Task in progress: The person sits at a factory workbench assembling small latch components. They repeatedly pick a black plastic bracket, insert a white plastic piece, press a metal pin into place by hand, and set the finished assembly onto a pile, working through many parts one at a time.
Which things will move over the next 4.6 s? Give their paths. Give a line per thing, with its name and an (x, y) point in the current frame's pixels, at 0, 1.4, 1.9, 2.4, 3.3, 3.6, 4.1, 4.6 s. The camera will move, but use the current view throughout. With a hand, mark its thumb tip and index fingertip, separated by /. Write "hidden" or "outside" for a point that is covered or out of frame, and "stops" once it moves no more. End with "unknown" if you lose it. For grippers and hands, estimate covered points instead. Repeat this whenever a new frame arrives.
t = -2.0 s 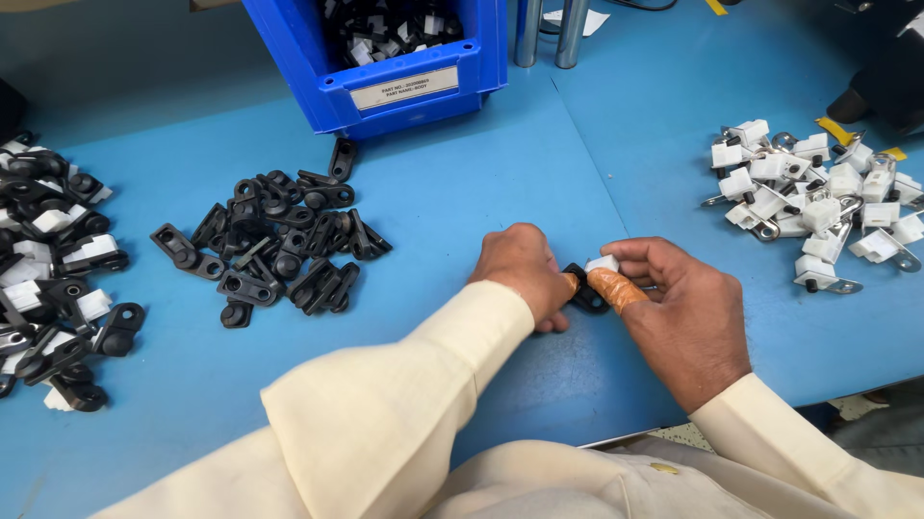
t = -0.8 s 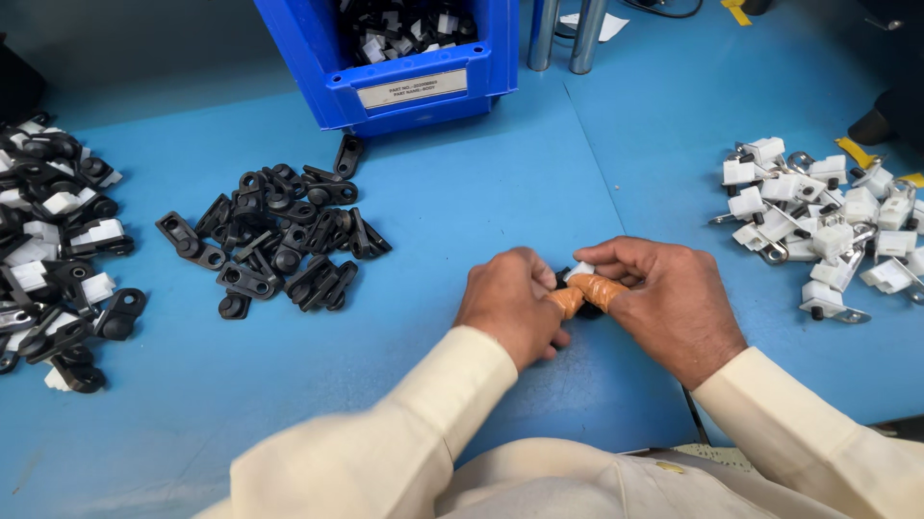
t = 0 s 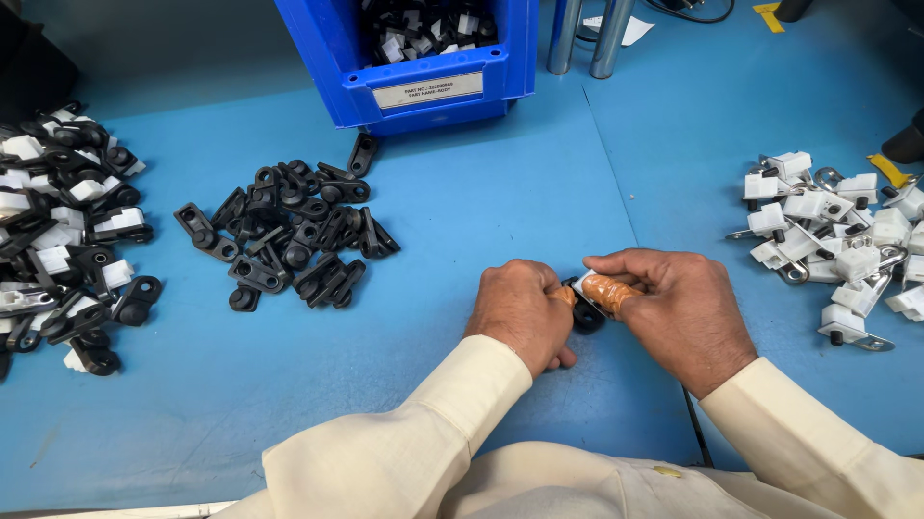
black rubber boot bracket: (583, 307) (683, 442) (476, 493) (358, 517) outside (495, 509) (623, 443) (708, 411)
white plastic piece with metal plate: (586, 285) (687, 426) (469, 472) (353, 499) (434, 518) (492, 495) (617, 429) (694, 403)
left hand: (556, 298)/(568, 313) (681, 449)/(670, 444) (452, 518)/(468, 509) outside outside outside (633, 474)/(626, 454) (698, 427)/(697, 384)
right hand: (606, 297)/(591, 264) (701, 411)/(709, 415) (503, 481)/(490, 487) (369, 493)/(371, 512) outside (537, 517)/outside (665, 452)/(649, 449) (748, 401)/(727, 403)

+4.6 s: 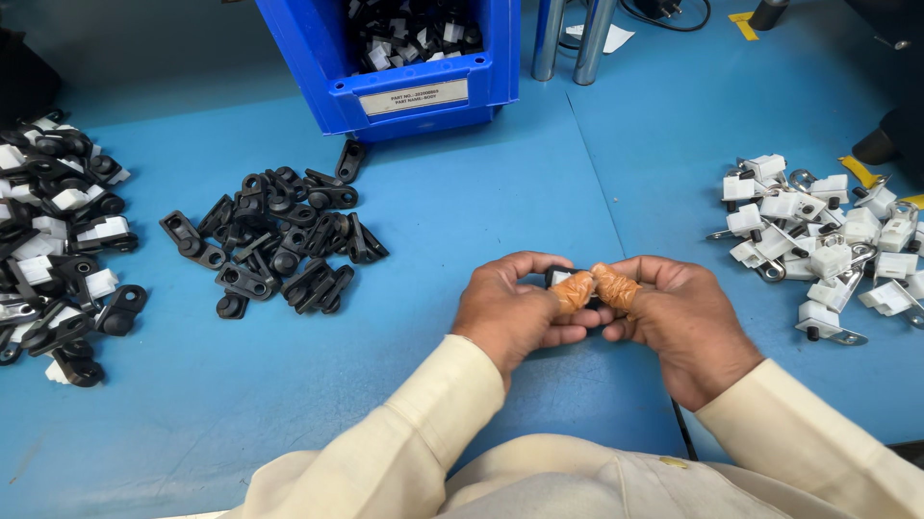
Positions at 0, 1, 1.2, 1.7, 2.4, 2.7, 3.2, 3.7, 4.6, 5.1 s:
black rubber boot bracket: (575, 285) (606, 339) (622, 333) (667, 277) (630, 241) (618, 234) (640, 270) (638, 309) (569, 160) (518, 226)
white plastic piece with metal plate: (563, 280) (606, 341) (624, 333) (667, 277) (630, 239) (618, 232) (640, 272) (638, 309) (570, 159) (518, 224)
left hand: (560, 293)/(568, 266) (592, 367)/(593, 349) (610, 364)/(611, 349) (646, 303)/(653, 295) (631, 267)/(634, 256) (621, 257)/(612, 252) (624, 298)/(631, 290) (627, 347)/(627, 333) (554, 183)/(562, 180) (510, 243)/(512, 246)
right hand: (604, 274)/(592, 281) (653, 323)/(628, 327) (649, 330)/(634, 336) (699, 279)/(679, 286) (670, 219)/(659, 235) (652, 234)/(632, 233) (672, 248)/(656, 272) (678, 306)/(657, 295) (601, 168)/(587, 196) (560, 246)/(539, 250)

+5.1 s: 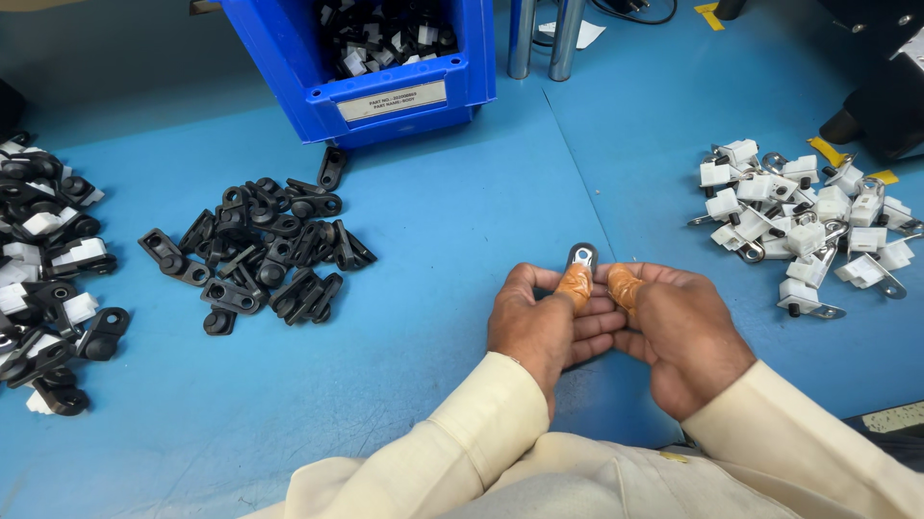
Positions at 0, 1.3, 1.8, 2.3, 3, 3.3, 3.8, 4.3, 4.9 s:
black rubber boot bracket: (331, 169) (331, 169) (105, 362) (152, 465) outside outside outside outside outside
white plastic piece with metal plate: (722, 205) (722, 205) (722, 205) (389, 463) outside (303, 509) (284, 511) (285, 492) outside
left hand: (574, 282)/(574, 284) outside (121, 373)/(98, 376) (156, 477)/(141, 465) outside outside outside outside outside
right hand: (619, 280)/(596, 284) outside outside/(374, 514) (369, 477)/(394, 448) (294, 513)/(315, 478) outside/(319, 493) outside/(279, 497) (281, 502)/(288, 469) outside/(285, 514)

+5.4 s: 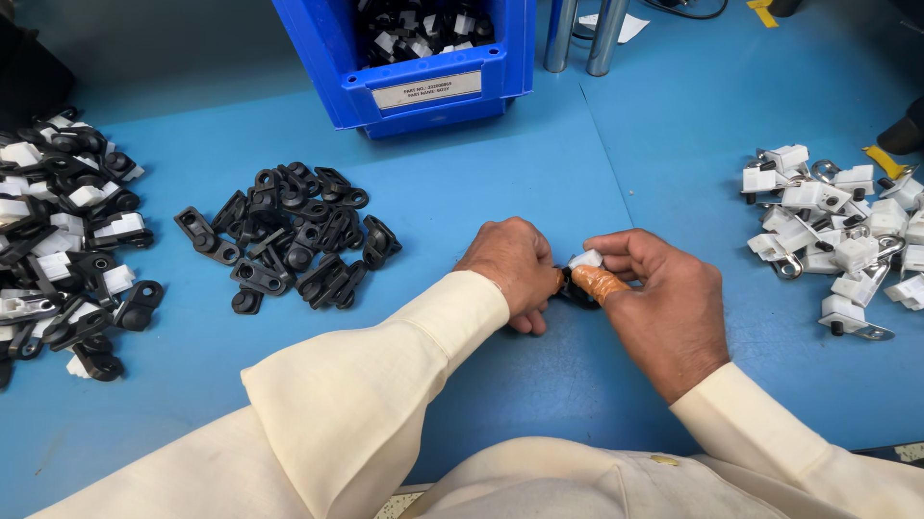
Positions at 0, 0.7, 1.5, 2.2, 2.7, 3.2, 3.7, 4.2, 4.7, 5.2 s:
black rubber boot bracket: (576, 288) (572, 288) (574, 279) (568, 286) (567, 279) (566, 290) (568, 279) (585, 273) (572, 275) (574, 267)
white plastic piece with metal plate: (585, 261) (579, 276) (576, 262) (574, 262) (580, 262) (573, 281) (572, 262) (579, 258) (565, 264) (571, 256)
left hand: (552, 276)/(547, 292) (553, 263)/(549, 277) (555, 292)/(559, 290) (534, 281)/(554, 282) (566, 291)/(561, 293) (567, 289)/(562, 300) (562, 285)/(563, 286) (579, 283)/(582, 280) (573, 282)/(571, 289) (573, 285)/(572, 282)
right hand: (590, 275)/(592, 247) (589, 290)/(573, 262) (600, 275)/(578, 245) (577, 274)/(569, 251) (592, 274)/(573, 263) (574, 265)/(580, 277) (573, 238)/(580, 255) (601, 259)/(595, 268) stops

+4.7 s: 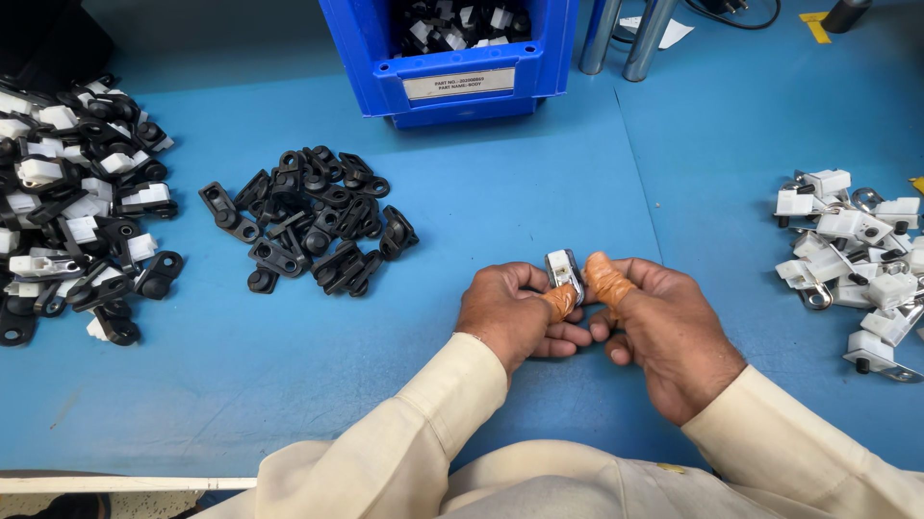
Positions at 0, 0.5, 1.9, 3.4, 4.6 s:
black rubber boot bracket: (569, 280) (572, 272) (569, 268) (573, 292) (582, 266)
white plastic piece with metal plate: (562, 268) (569, 260) (562, 259) (573, 292) (579, 271)
left hand: (569, 287)/(566, 294) (569, 290)/(568, 286) (572, 284)/(567, 279) (566, 312)/(561, 299) (605, 278)/(574, 266)
right hand: (598, 265)/(586, 283) (593, 268)/(590, 281) (601, 272)/(590, 284) (603, 252)/(592, 282) (613, 263)/(597, 249)

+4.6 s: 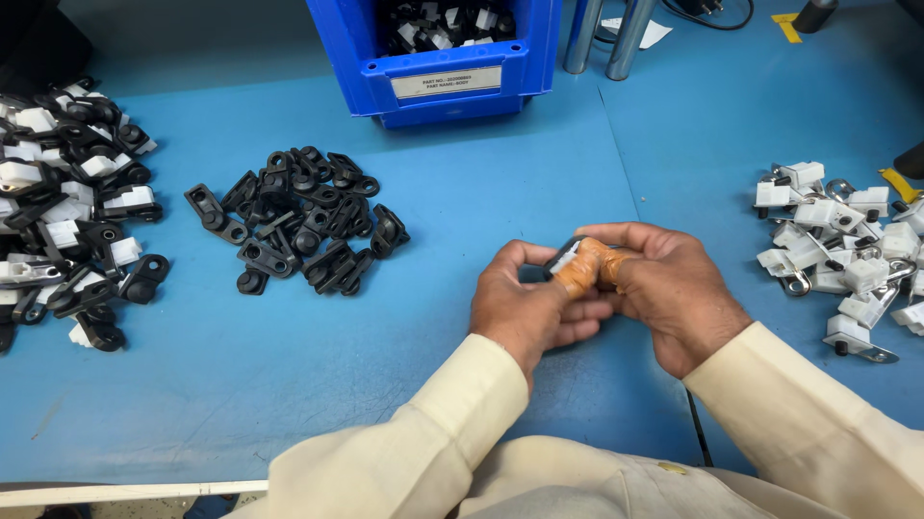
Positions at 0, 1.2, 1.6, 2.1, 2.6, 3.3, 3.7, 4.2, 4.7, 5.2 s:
black rubber boot bracket: (344, 167) (344, 167) (343, 143) (568, 309) (568, 287) (583, 291) (589, 301) (598, 315) stops
white plastic piece with metal plate: (849, 336) (849, 336) (849, 336) (849, 336) (792, 348) (699, 300) (647, 276) (614, 288) (608, 287) (608, 299)
left hand: (587, 265)/(561, 257) (327, 153)/(324, 112) (353, 153)/(370, 130) (549, 267)/(564, 218) (587, 295)/(563, 264) (569, 293)/(580, 282) (563, 299)/(552, 271) (576, 308)/(560, 307) (564, 304)/(559, 320) (564, 288)/(576, 304)
right hand: (594, 252)/(580, 241) (610, 293)/(593, 289) (852, 305)/(866, 281) (847, 342)/(850, 315) (761, 366)/(804, 328) (690, 321)/(710, 273) (635, 289)/(647, 251) (610, 304)/(616, 265) (603, 307)/(606, 270) (615, 314)/(599, 280)

